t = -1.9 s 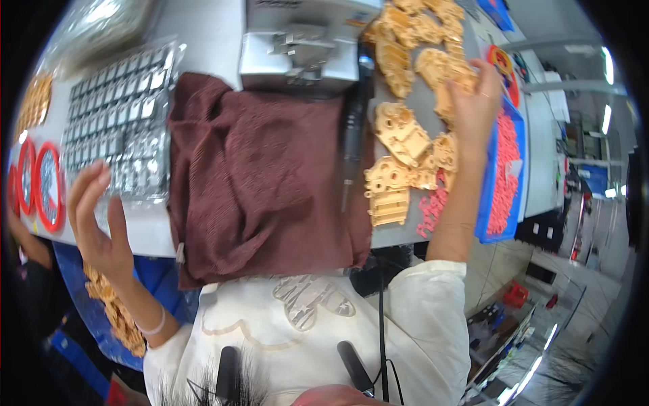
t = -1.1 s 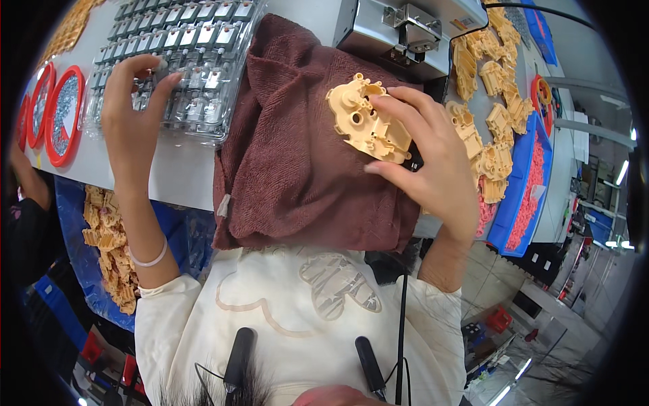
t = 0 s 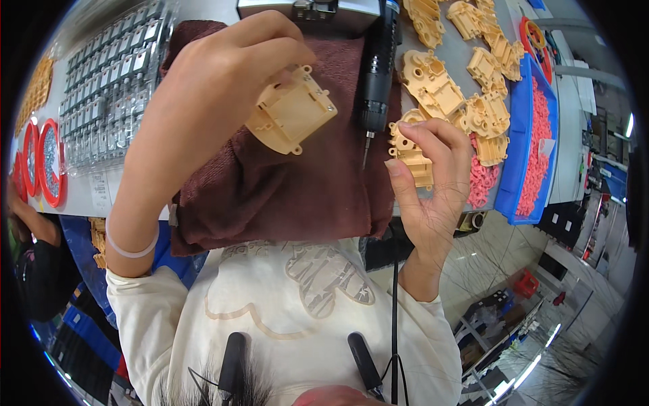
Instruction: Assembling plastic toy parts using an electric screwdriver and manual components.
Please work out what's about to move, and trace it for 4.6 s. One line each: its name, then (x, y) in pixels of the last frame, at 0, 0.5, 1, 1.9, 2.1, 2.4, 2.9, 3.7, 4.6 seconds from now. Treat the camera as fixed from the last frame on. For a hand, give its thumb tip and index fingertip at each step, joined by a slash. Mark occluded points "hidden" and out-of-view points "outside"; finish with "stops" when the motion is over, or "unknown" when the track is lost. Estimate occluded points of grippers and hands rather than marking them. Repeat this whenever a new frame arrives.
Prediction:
yellow plastic toy housing: (289, 110) (283, 104) (278, 94) (295, 99) (296, 100) (299, 105) (290, 101) (306, 112) (305, 119)
small pink plastic bracket: hidden hidden (461, 167) (401, 101) (313, 63) (311, 75) (306, 69) stops
black electric screwdriver: (378, 71) (378, 71) (378, 71) (378, 71) (378, 71) (377, 73) (374, 75) outside outside
left hand: (267, 70)/(295, 55) (281, 133)/(294, 48) (265, 132)/(315, 60) (285, 143)/(326, 46) (292, 144)/(322, 36) (291, 137)/(322, 36) (279, 132)/(320, 28) (303, 79)/(315, 52) (304, 70)/(308, 48)
right hand: (389, 160)/(406, 128) (485, 163)/(493, 153) (459, 172)/(468, 168) (416, 102)/(413, 71) (323, 74)/(327, 54) (311, 88)/(324, 67) (369, 63)/(390, 31) unknown

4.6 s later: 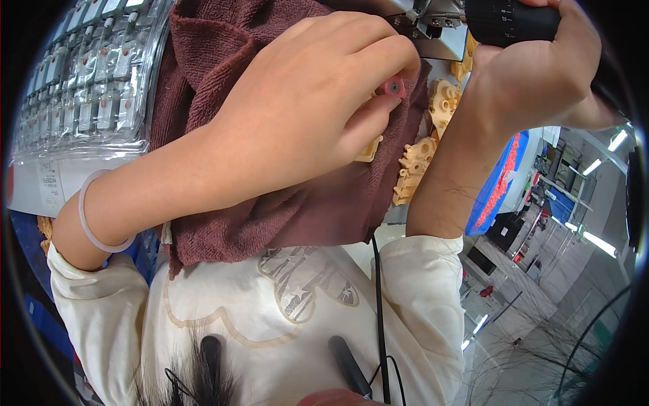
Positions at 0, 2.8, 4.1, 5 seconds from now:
black electric screwdriver: (532, 24) (523, 131) (550, 45) (531, 113)
left hand: (380, 87)/(402, 69) (375, 92)/(385, 74) (380, 100)/(400, 81) (391, 106)/(404, 74)

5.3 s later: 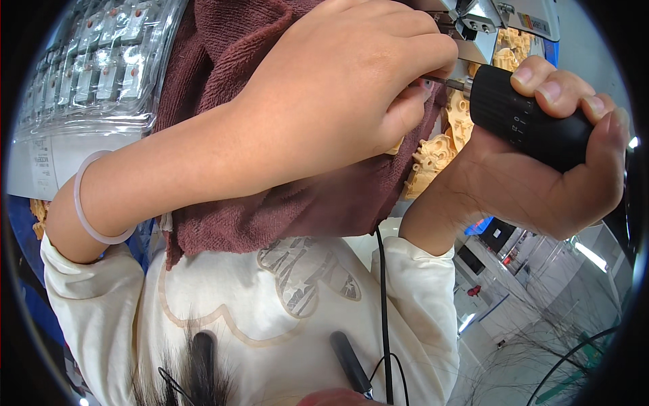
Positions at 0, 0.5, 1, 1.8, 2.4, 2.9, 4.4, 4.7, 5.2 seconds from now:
yellow plastic toy housing: (394, 146) (394, 143) (374, 122) hidden hidden hidden hidden hidden hidden
small gray motor: (427, 85) (419, 80) (412, 76) hidden hidden hidden hidden hidden hidden
small pink plastic bracket: (425, 85) (423, 78) (409, 73) hidden hidden hidden hidden hidden hidden
black electric screwdriver: (548, 128) (537, 120) (570, 167) (502, 131) (426, 97) stops
yellow plastic toy housing: (458, 114) (458, 114) (458, 114) (458, 114) (461, 114) (450, 99) (372, 87) (356, 81) (369, 87)
small gray motor: hidden hidden hidden hidden hidden hidden (413, 63) (403, 54) (413, 61)
left hand: (423, 102)/(440, 69) (417, 92)/(430, 57) (407, 93)/(423, 60) unknown
right hand: (604, 138)/(586, 109) (601, 153)/(582, 119) unknown

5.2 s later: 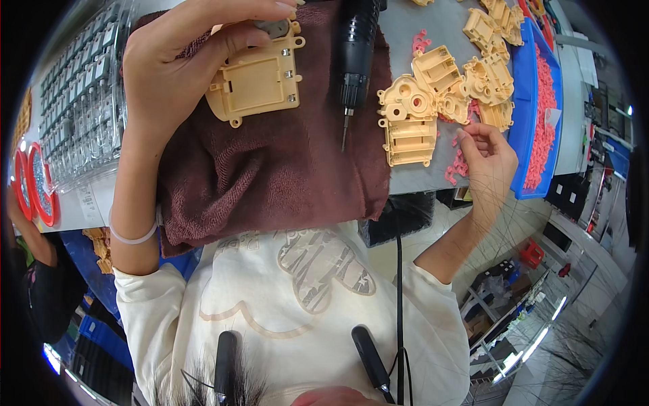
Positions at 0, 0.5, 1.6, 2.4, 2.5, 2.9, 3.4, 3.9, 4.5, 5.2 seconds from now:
black electric screwdriver: (356, 49) (356, 49) (356, 49) (356, 49) (356, 49) (368, 7) hidden hidden hidden outside
yellow plastic toy housing: (256, 71) (257, 75) (247, 76) (262, 95) (267, 93) (259, 93) (269, 95) (276, 107) (267, 98) (266, 97)
small gray motor: (272, 27) (282, 33) (266, 40) (270, 44) (274, 44) (266, 46) (279, 46) (285, 47) (273, 40) (273, 37)
small pink plastic bracket: (461, 134) (473, 130) (264, 40) (275, 44) (279, 43) (271, 45) (281, 46) (285, 48) (271, 40) (272, 39)
left hand: (243, 28)/(267, 5) (261, 49)/outside (279, 73)/(281, 23) (270, 54)/(268, 28) (271, 53)/(267, 28) (265, 54)/(258, 33) (267, 59)/(272, 34) (276, 59)/(275, 38) (262, 55)/(270, 26) (269, 53)/(278, 29)
right hand: (462, 132)/(466, 128) (479, 134)/(486, 130) (293, 39)/(287, 21) (350, 40)/(397, 6) (368, 26)/outside (349, 36)/outside unknown

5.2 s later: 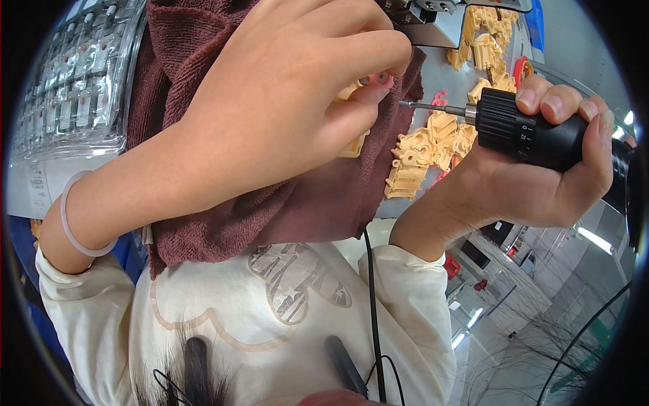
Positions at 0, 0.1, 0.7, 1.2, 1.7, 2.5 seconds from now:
black electric screwdriver: (553, 137) (550, 131) (531, 107) (525, 118) (517, 136) (499, 113)
left hand: (368, 90)/(392, 76) (366, 93)/(388, 77) (363, 96)/(380, 77) (357, 89)/(369, 70) (362, 90)/(369, 68) (359, 91)/(356, 68)
right hand: (605, 150)/(588, 109) (602, 140)/(584, 100) (590, 117)/(570, 80) (594, 135)/(570, 99) (586, 168)/(572, 109) (576, 129)/(560, 79)

